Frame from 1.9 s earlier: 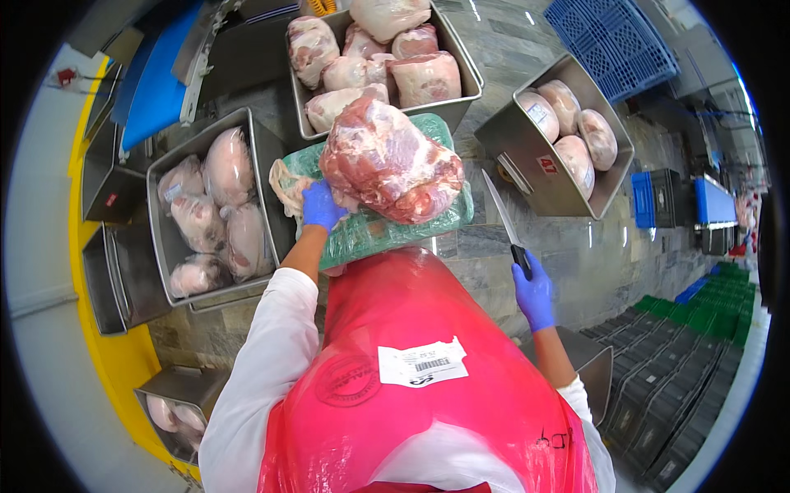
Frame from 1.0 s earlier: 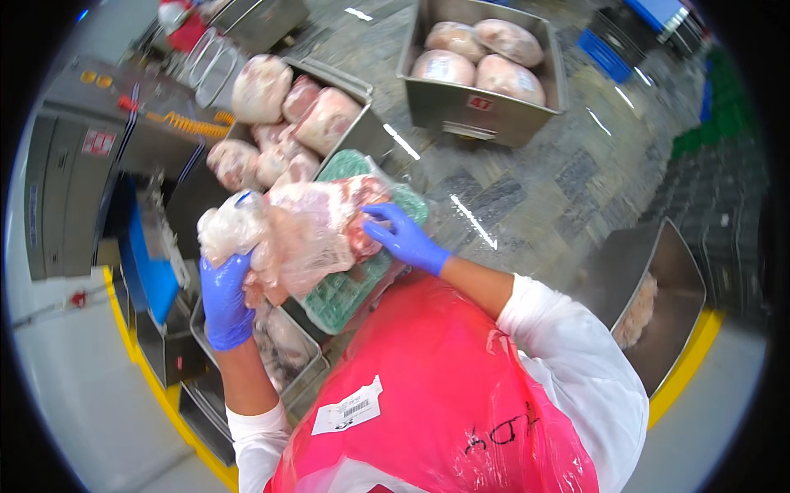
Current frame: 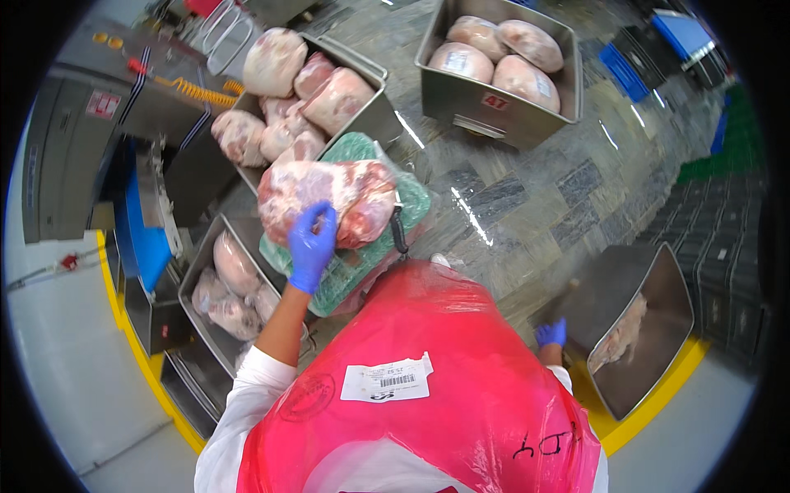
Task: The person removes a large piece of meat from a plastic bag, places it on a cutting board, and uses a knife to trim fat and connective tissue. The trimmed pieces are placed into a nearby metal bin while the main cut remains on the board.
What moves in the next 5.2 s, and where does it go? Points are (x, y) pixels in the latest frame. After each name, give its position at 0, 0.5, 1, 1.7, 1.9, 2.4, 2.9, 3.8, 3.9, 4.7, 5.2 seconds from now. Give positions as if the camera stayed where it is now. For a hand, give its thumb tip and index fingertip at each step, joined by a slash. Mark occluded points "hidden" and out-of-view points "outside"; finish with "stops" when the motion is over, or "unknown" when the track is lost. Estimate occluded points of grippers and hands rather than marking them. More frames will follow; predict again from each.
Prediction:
large red raw pork leg: (327, 200) (348, 193) (348, 196) (284, 126) (267, 99) (279, 93) stops
pale pork leg in clear plastic bag: (254, 356) (254, 356) (254, 356) (254, 356) (254, 356) (254, 356) (254, 356) (254, 356) (254, 356) (254, 356) (272, 348)
left hand: (336, 218)/(325, 202) (321, 181)/(288, 164) (281, 199)/(304, 192) (202, 145)/(222, 130) (157, 157)/(181, 135) (327, 403)/(331, 413) (329, 368)/(324, 371) (396, 413)/(408, 410) (394, 410)/(404, 406) (334, 408)/(340, 409) (263, 357)/(270, 364)
right hand: (564, 311)/(551, 313) (397, 162)/(415, 158) (393, 161)/(392, 164) (307, 83)/(301, 92) (311, 60)/(309, 84) (455, 157)/(454, 167) (353, 147)/(358, 148) (374, 263)/(382, 257) (366, 268)/(372, 263) (319, 290)/(321, 279) (325, 323)/(331, 311)

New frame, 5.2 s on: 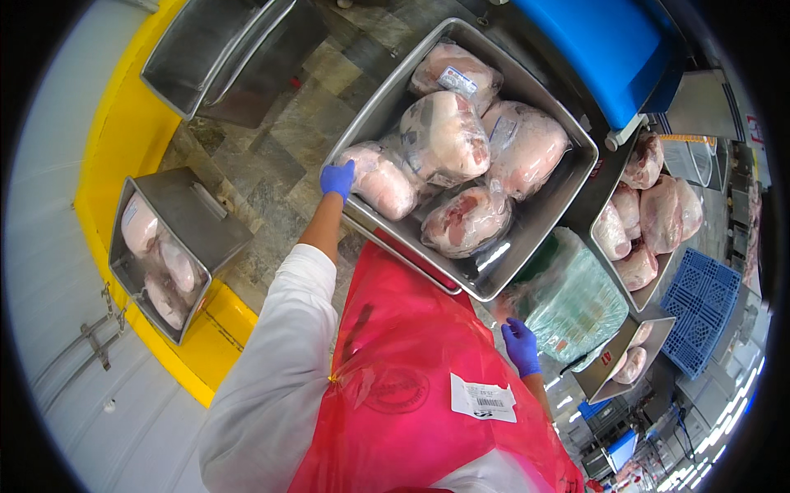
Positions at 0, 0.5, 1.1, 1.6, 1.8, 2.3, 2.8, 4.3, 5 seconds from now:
pale pork leg in clear plastic bag: (378, 180) (380, 181) (398, 192) (397, 195) (399, 197) (402, 200) (397, 202) (409, 223) (418, 214)
left hand: (351, 161)/(336, 167) (359, 182)/(350, 189) (474, 227)/(469, 229) (385, 200)/(358, 193) (387, 202)/(365, 198) (396, 204)/(388, 208) (348, 161)/(337, 164) (372, 176)/(383, 191) (384, 166)/(394, 177)
right hand: (504, 328)/(508, 321) (508, 329)/(514, 325) (475, 292)/(480, 284) (429, 262)/(434, 258) (396, 237)/(405, 231) (381, 224)/(388, 229) (446, 248)/(448, 256) (476, 242)/(474, 241) (476, 223)/(468, 233)

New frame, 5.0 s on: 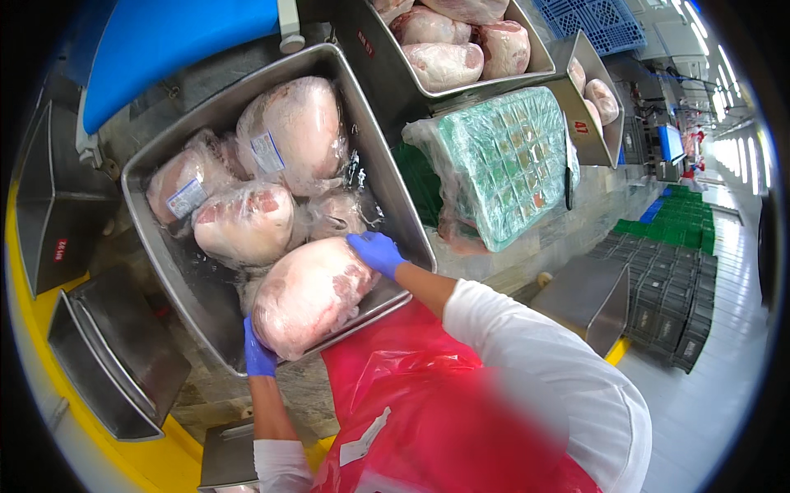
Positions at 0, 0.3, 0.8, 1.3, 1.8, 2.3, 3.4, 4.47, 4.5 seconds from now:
pale pork leg in clear plastic bag: (312, 295) (348, 301) (511, 192) (524, 155) (533, 153) (540, 157) (619, 168) (574, 161) (577, 168)
left hand: (252, 310)/(268, 300) (257, 313)/(270, 299) (506, 146)/(463, 125) (512, 175)/(497, 120) (518, 193)/(519, 144) (524, 197)/(514, 145) (602, 164)/(585, 143) (566, 177)/(549, 163) (566, 173)/(548, 157)
right hand: (349, 237)/(360, 241) (411, 239)/(406, 246) (552, 216)/(519, 223) (527, 218)/(523, 214) (552, 166)/(551, 157) (570, 134)/(567, 132) (658, 134)/(652, 131) (587, 118)/(584, 102) (591, 128)/(590, 108)

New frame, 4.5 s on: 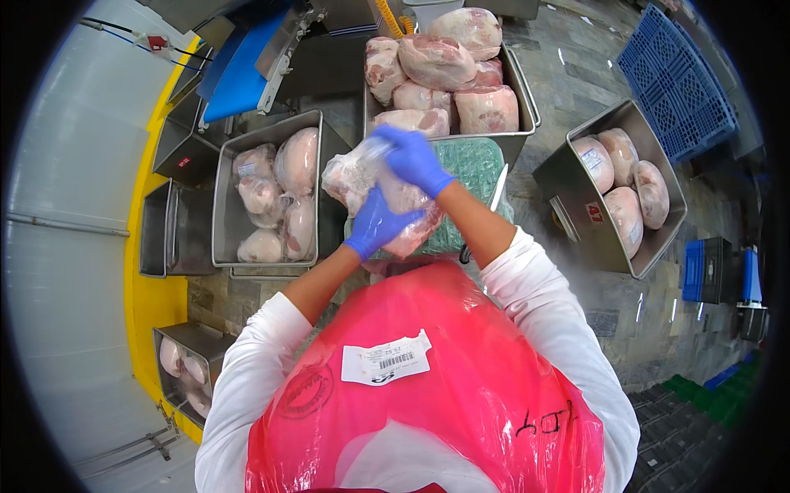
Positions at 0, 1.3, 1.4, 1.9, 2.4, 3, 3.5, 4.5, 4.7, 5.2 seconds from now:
pale pork leg in clear plastic bag: (381, 192) (389, 185) (394, 187) (391, 185) (390, 186) (394, 189) (393, 194) (393, 186) stops
left hand: (407, 208)/(393, 191) (335, 199)/(330, 185) (349, 195)/(340, 175) (342, 173)/(340, 172) (320, 168)/(325, 178) (349, 183)/(351, 177) (360, 251)/(356, 246) (350, 201)/(344, 201) stops
right hand: (382, 151)/(372, 132) (346, 198)/(351, 197) (354, 202)/(358, 200) (369, 219)/(377, 203) (352, 196)/(360, 195) (395, 251)/(402, 205) (426, 246)/(431, 214) (350, 191)/(362, 183) stops

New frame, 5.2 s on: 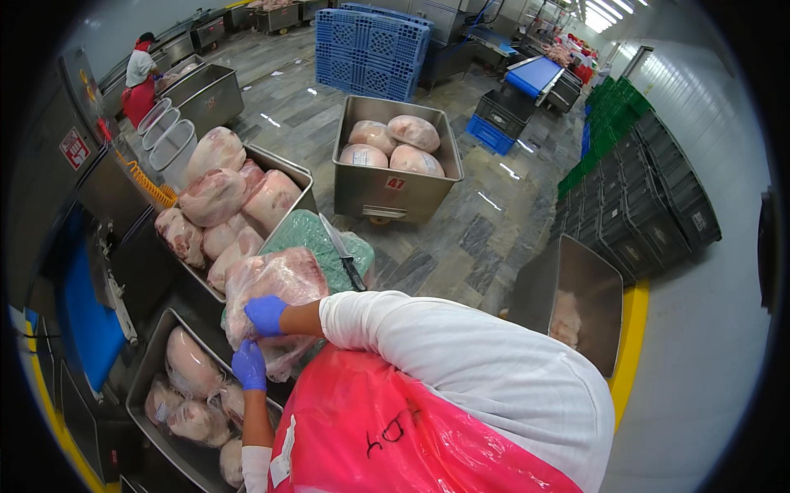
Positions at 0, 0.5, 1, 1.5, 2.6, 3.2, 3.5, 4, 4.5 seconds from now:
left hand: (253, 343)/(250, 346) (267, 343)/(256, 353) (254, 364)/(255, 370) (244, 342)/(248, 344) (251, 332)/(248, 333) (304, 305)/(292, 287) (265, 298)/(239, 287) (190, 307)/(191, 309) (229, 341)/(243, 333)
right hand: (253, 331)/(257, 320) (291, 307)/(295, 301) (286, 309)/(297, 303) (398, 252)/(394, 256) (300, 264)/(301, 260) (343, 276)/(344, 274) (354, 274)/(354, 272) (342, 283)/(342, 279) (357, 275)/(356, 274)

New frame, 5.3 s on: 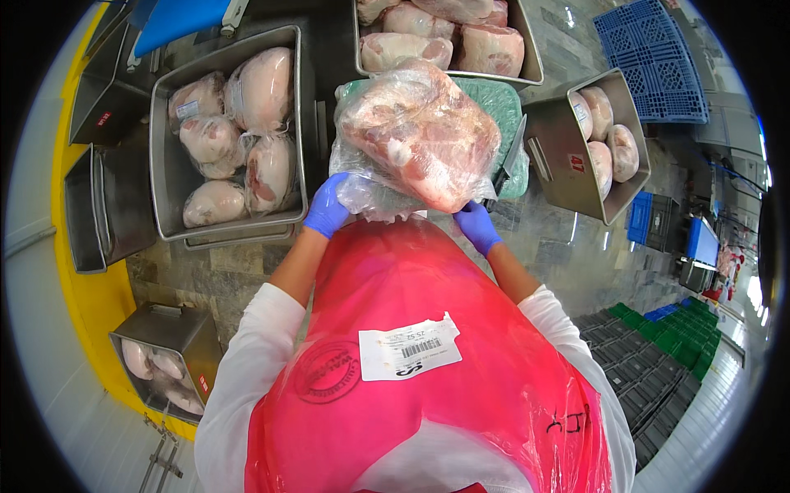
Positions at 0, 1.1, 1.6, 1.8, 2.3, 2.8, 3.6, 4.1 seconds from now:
pale pork leg in clear plastic bag: (417, 137) (405, 143) (425, 136) (449, 133) (456, 127) (443, 137) (366, 155) (343, 156)
left hand: (358, 189)/(358, 176) (371, 158)/(379, 148) (382, 108)/(383, 121) (389, 98)/(388, 109) (278, 120)/(290, 124) (379, 105)/(399, 113) (310, 148)/(308, 156) (296, 135)/(293, 148)
right hand: (452, 205)/(452, 201) (465, 138)/(464, 141) (460, 160)/(431, 158) (490, 151)/(461, 150) (496, 147)/(486, 148) (490, 124)/(479, 122) (397, 154)/(415, 127) (443, 190)/(453, 189)

